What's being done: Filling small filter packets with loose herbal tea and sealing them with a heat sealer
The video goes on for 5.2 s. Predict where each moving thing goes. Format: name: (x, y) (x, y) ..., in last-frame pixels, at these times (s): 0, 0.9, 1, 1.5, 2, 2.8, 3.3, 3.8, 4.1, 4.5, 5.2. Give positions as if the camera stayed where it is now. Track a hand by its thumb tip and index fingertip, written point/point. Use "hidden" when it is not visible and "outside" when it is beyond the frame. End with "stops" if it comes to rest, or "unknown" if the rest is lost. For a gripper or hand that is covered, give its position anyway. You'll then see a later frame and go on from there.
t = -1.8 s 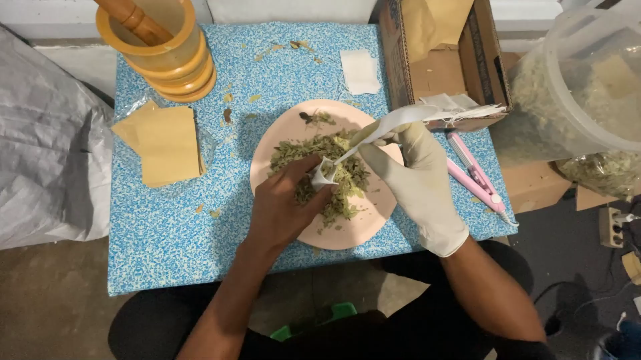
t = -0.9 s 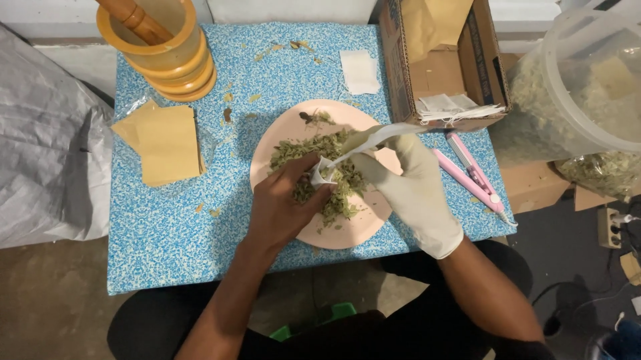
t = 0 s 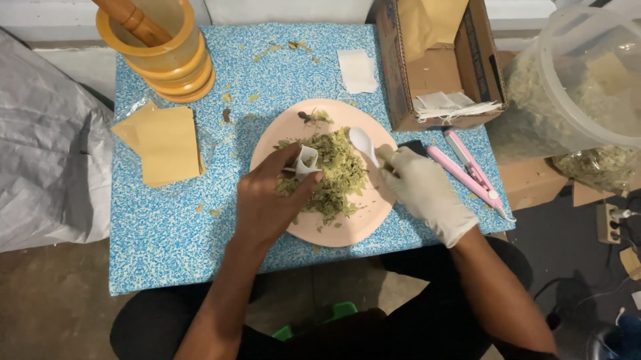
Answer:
white filter packet: (306, 161) (299, 157) (298, 157) (298, 156) (293, 155) (288, 153) (297, 156) (289, 153) (312, 164) (327, 166) (331, 165)
white plastic spoon: (370, 151) (347, 149) stops
left hand: (322, 174)/(296, 145) (311, 171)/(289, 142) (312, 171)/(289, 143) (310, 169)/(289, 141) (306, 168)/(283, 140) (298, 162)/(279, 135) (307, 169)/(286, 140) (302, 166)/(278, 137) (322, 178)/(302, 145) (329, 183)/(320, 149) (314, 170)/(318, 153)
right hand: (380, 173)/(387, 171) (359, 179)/(364, 170) (357, 180)/(363, 172) (358, 172)/(361, 169) (339, 122)/(340, 118) (348, 113)/(342, 112) (360, 182)/(369, 182) (346, 186)/(337, 173) (331, 193)/(335, 166) (331, 177)/(341, 164) (343, 160)/(337, 154)

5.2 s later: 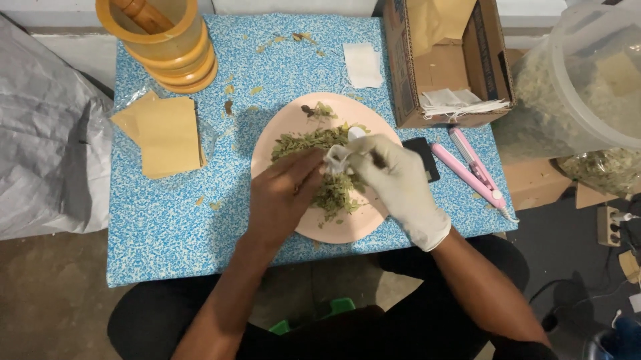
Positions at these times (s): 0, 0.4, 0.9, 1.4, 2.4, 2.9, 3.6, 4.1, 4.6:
white filter packet: (335, 160) (341, 154) (336, 161) (335, 149) (330, 160) (322, 154) (328, 147) (321, 156) (300, 149)
white plastic spoon: (357, 134) (357, 134) (357, 134) (357, 134) (357, 134) (357, 134) (357, 134) (357, 134) (368, 153)
left hand: (318, 164)/(323, 147) (327, 168)/(324, 144) (320, 161)/(321, 153) (318, 166)/(320, 138) (315, 161)/(300, 125) (293, 150)/(293, 126) (336, 172)/(317, 128) (333, 173)/(316, 129) (306, 161)/(299, 126)
right hand: (348, 155)/(342, 148) (358, 151)/(360, 146) (350, 155)/(346, 144) (351, 159)/(352, 159) (365, 163)/(365, 152) (359, 168)/(359, 151) (338, 159)/(344, 153) (323, 171)/(331, 154) (377, 181)/(385, 163)

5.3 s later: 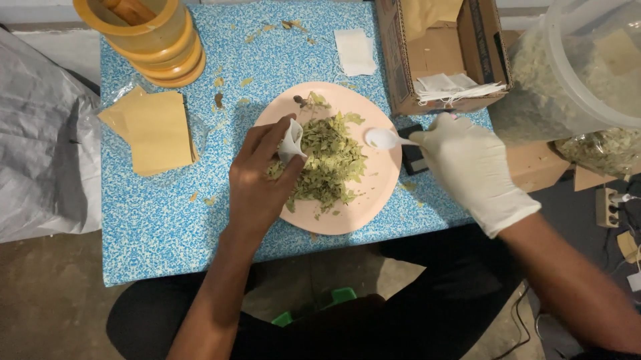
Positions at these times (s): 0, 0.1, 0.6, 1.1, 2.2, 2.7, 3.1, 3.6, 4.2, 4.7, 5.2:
white filter packet: (290, 142) (292, 142) (299, 146) (306, 150) (324, 163) (326, 166) (324, 165) (321, 168) (308, 157) stops
white plastic spoon: (395, 140) (399, 149) (376, 161) (384, 144) (372, 145) (368, 148) (358, 146) (356, 142) (397, 169) (369, 171) (385, 154)
left hand: (298, 154)/(288, 117) (297, 155)/(289, 117) (303, 160)/(299, 122) (309, 162)/(304, 127) (326, 175)/(321, 141) (327, 179)/(321, 149) (329, 177)/(318, 146) (330, 180)/(317, 144) (320, 166)/(308, 123) (324, 171)/(310, 128) (326, 170)/(308, 130)
right hand: (426, 140)/(430, 138) (432, 141)/(437, 144) (395, 158)/(394, 149) (416, 145)/(407, 140) (414, 137)/(392, 127) (417, 139)/(392, 131) (433, 123)/(392, 137) (416, 134)/(381, 130) (430, 166)/(425, 166) (390, 170)/(386, 166) (413, 156)/(405, 149)

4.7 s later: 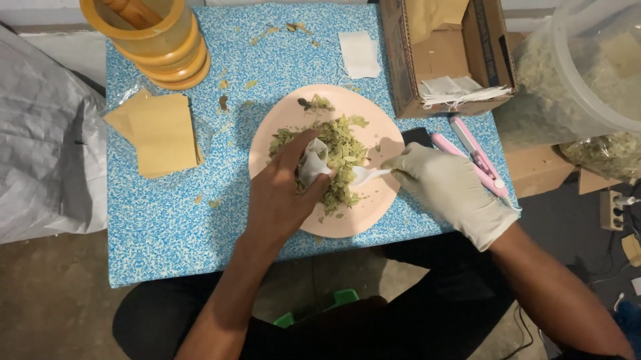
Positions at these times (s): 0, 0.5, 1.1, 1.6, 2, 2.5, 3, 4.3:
white filter packet: (314, 162) (315, 163) (323, 171) (321, 172) (318, 168) (323, 169) (324, 170) (327, 157)
white plastic spoon: (373, 174) (390, 157) (369, 153) (343, 153) (370, 129) (369, 146) (359, 147) (375, 167)
left hand: (328, 175)/(314, 132) (330, 174)/(312, 134) (337, 186)/(320, 151) (335, 182)/(317, 149) (333, 182)/(316, 144) (338, 179)/(322, 145) (337, 180)/(322, 146) (329, 171)/(323, 138)
right hand: (394, 173)/(389, 169) (417, 160)/(409, 153) (414, 148)/(394, 138) (403, 118)/(416, 160) (424, 134)/(405, 116) (389, 168)/(383, 148) (368, 178)/(367, 153) (335, 170)/(342, 147)

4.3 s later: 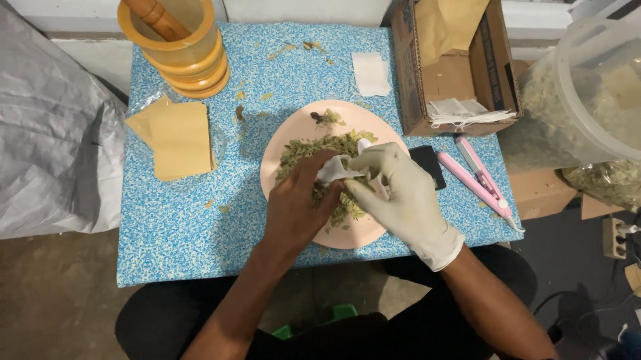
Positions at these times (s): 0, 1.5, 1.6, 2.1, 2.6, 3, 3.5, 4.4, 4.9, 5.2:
white filter packet: (338, 169) (334, 152) (335, 149) (339, 141) (342, 137) (340, 132) (339, 138) (340, 141) (339, 135) (340, 144)
left hand: (338, 183)/(334, 151) (316, 155)/(318, 147) (316, 154)/(318, 144) (328, 149)/(326, 142) (326, 141)/(331, 130) (318, 140)/(324, 130) (319, 137)/(324, 128) (320, 136)/(327, 128) (326, 145)/(328, 124) (325, 145)/(325, 134)
right hand: (345, 182)/(352, 161) (351, 152)/(351, 141) (352, 151)/(357, 137) (352, 145)/(352, 127) (373, 130)/(353, 106) (358, 147)/(355, 108) (349, 145)/(354, 132) (350, 145)/(350, 138) (338, 154)/(349, 133) (340, 153)/(350, 143)

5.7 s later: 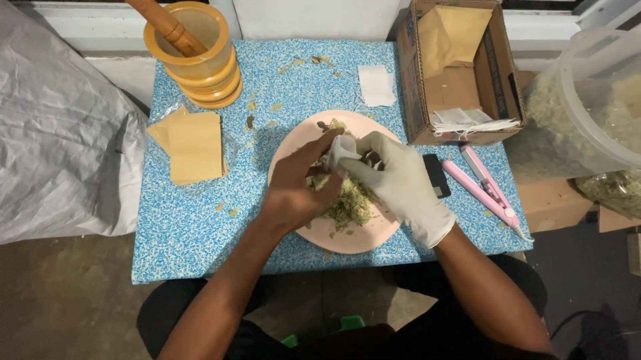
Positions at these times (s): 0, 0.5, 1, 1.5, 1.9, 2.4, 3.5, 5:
white filter packet: (343, 152) (328, 151) (314, 147) (312, 148) (312, 150) (312, 149) (303, 149) (311, 150)
white plastic spoon: (371, 166) (371, 166) (371, 166) (371, 166) (371, 166) (371, 166) (371, 166) (405, 182)
left hand: (340, 168)/(338, 125) (335, 168)/(331, 130) (319, 162)/(316, 126) (318, 164)/(317, 127) (317, 163)/(316, 128) (315, 163)/(316, 129) (309, 160)/(307, 123) (315, 164)/(315, 129)
right hand: (342, 161)/(354, 152) (355, 155)/(360, 151) (381, 197)/(384, 174) (374, 206)/(383, 198) (372, 202)/(379, 198) (373, 204)/(379, 199) (343, 123)/(348, 120) (433, 172)/(439, 176)

